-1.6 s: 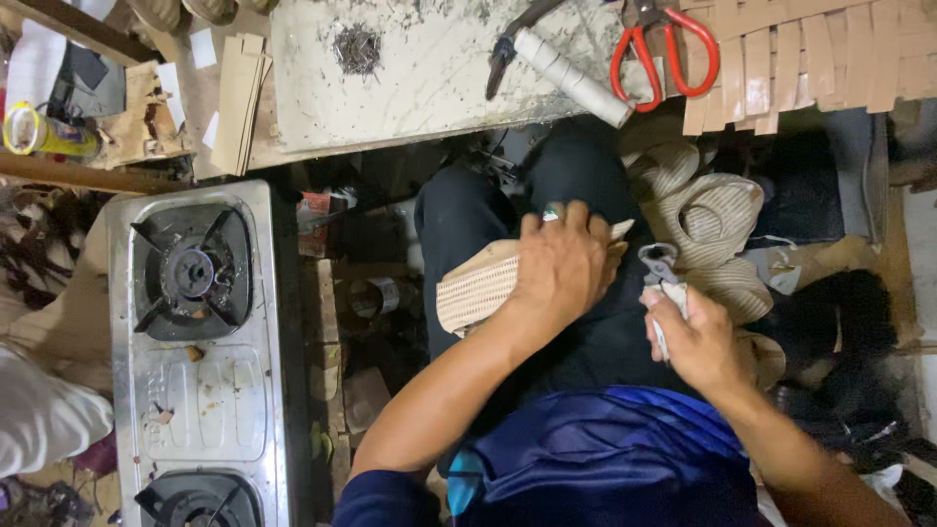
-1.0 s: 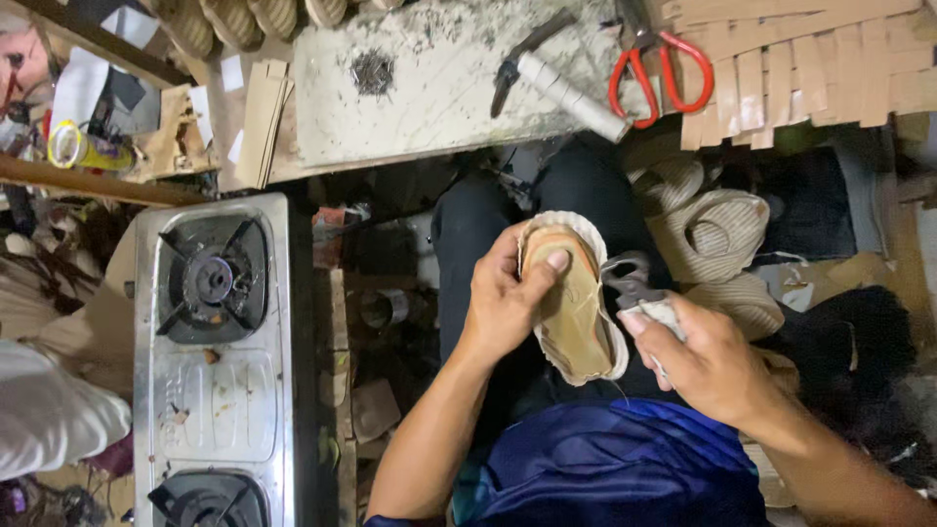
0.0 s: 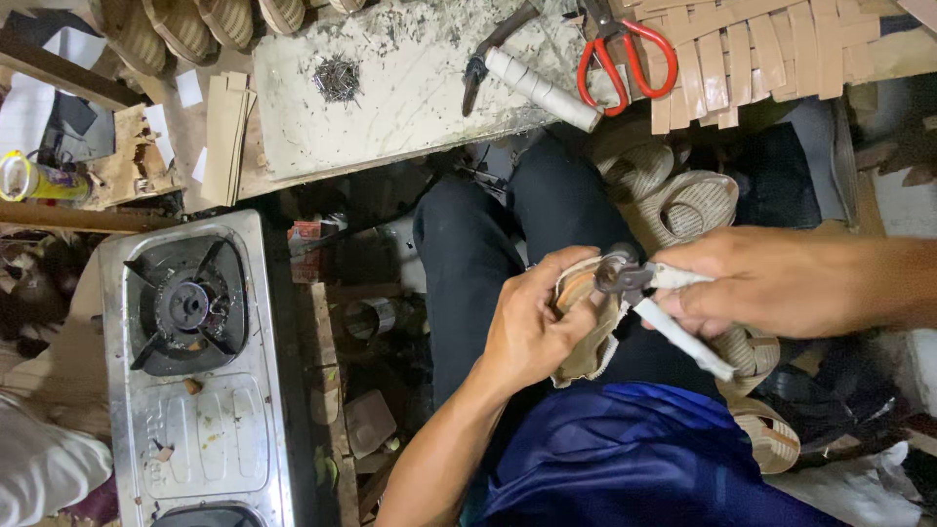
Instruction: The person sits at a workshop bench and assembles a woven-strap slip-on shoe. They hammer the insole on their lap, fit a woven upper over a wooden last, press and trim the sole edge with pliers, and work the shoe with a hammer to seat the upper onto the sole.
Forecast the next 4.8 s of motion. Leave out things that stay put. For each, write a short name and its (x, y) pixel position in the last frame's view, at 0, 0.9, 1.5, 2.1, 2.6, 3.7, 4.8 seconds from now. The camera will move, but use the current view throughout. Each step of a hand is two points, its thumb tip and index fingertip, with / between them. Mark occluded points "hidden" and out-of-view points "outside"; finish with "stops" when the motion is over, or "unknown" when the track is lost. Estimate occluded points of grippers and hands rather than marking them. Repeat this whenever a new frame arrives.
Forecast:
cream woven shoe on a last: (586, 319) (578, 322) (555, 315) (554, 305) (495, 262) (512, 217) (520, 212)
pliers with white-wrapped handles: (656, 293) (632, 294) (609, 294) (761, 368) (632, 273) (517, 309) (536, 299)
left hand: (590, 297)/(593, 255) (569, 294)/(584, 263) (535, 280)/(544, 245) (530, 290)/(543, 233) (443, 257)/(406, 213) (476, 307)/(468, 279) (481, 289)/(475, 249)
right hand: (660, 309)/(662, 313) (639, 326)/(660, 310) (601, 318)/(614, 323) (679, 366)/(647, 343) (622, 286)/(623, 303) (525, 328)/(510, 288) (534, 311)/(520, 295)

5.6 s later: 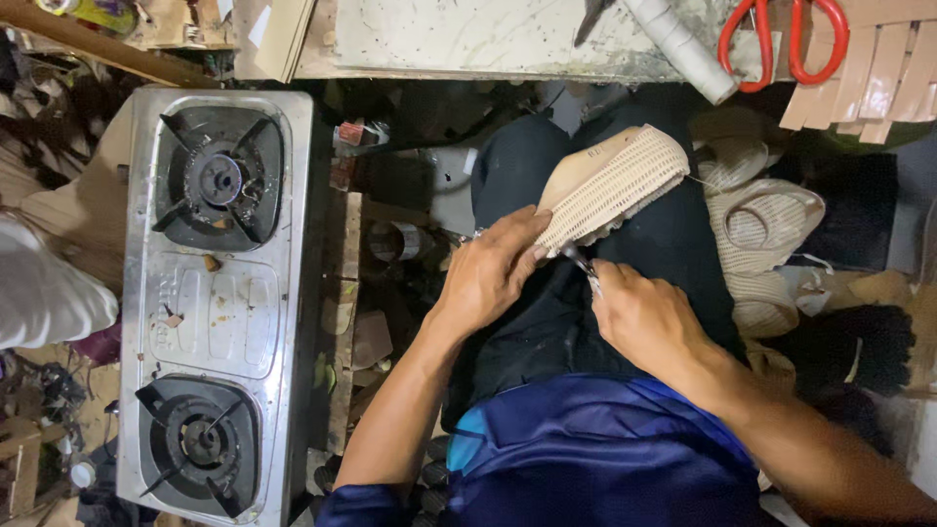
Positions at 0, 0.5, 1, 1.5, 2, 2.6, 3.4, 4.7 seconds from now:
cream woven shoe on a last: (612, 187) (606, 188) (598, 182) (579, 188) (621, 293) (567, 222) (357, 88) (446, 183)
pliers with white-wrapped handles: (589, 272) (613, 286) (581, 256) (623, 243) (727, 248) (699, 259) (481, 78) (577, 111)
left hand: (537, 253)/(544, 216) (542, 242)/(545, 208) (523, 240)/(537, 193) (507, 246)/(508, 203) (512, 278)/(514, 228) (481, 216)/(481, 212) (511, 201)/(511, 186) (350, 230)/(359, 119)
right hand: (602, 297)/(606, 278) (610, 300)/(610, 273) (571, 267)/(585, 262) (612, 257)/(627, 250) (706, 285)/(688, 268) (647, 258)/(676, 230) (445, 89)/(457, 35) (558, 154)/(542, 144)

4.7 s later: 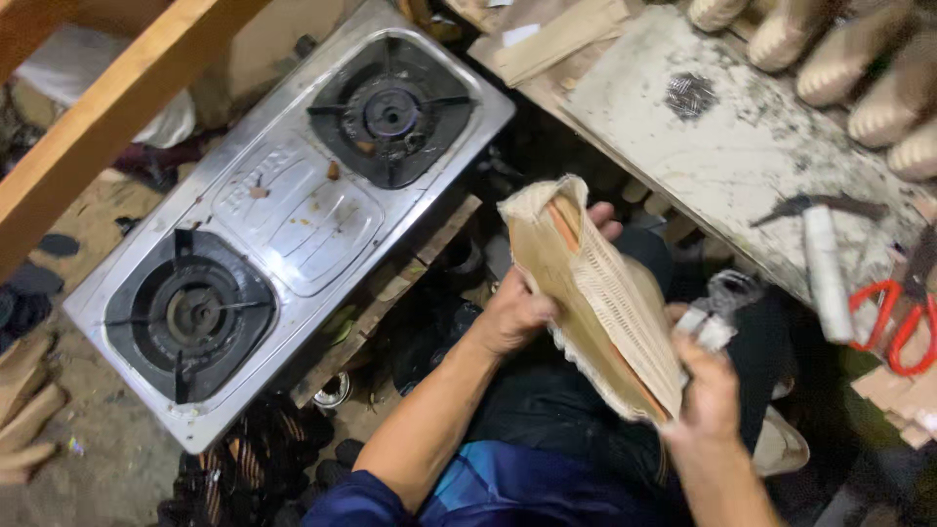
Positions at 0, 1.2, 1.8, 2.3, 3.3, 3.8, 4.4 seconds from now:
cream woven shoe on a last: (593, 300) (705, 474) (691, 492) (693, 493) (689, 479) (686, 477) (662, 466)
pliers with white-wrapped handles: (714, 315) (781, 521) outside outside outside (759, 517) (750, 496)
left hand: (540, 308)/(573, 215) (694, 512)/(754, 448) outside/(763, 472) outside/(766, 474) (685, 508)/(749, 449) (695, 510)/(748, 442) (704, 460)/(728, 406)
right hand: (680, 334)/(665, 313) outside/(783, 516) outside outside outside/(760, 522) outside/(769, 501) (742, 517)/(756, 470)

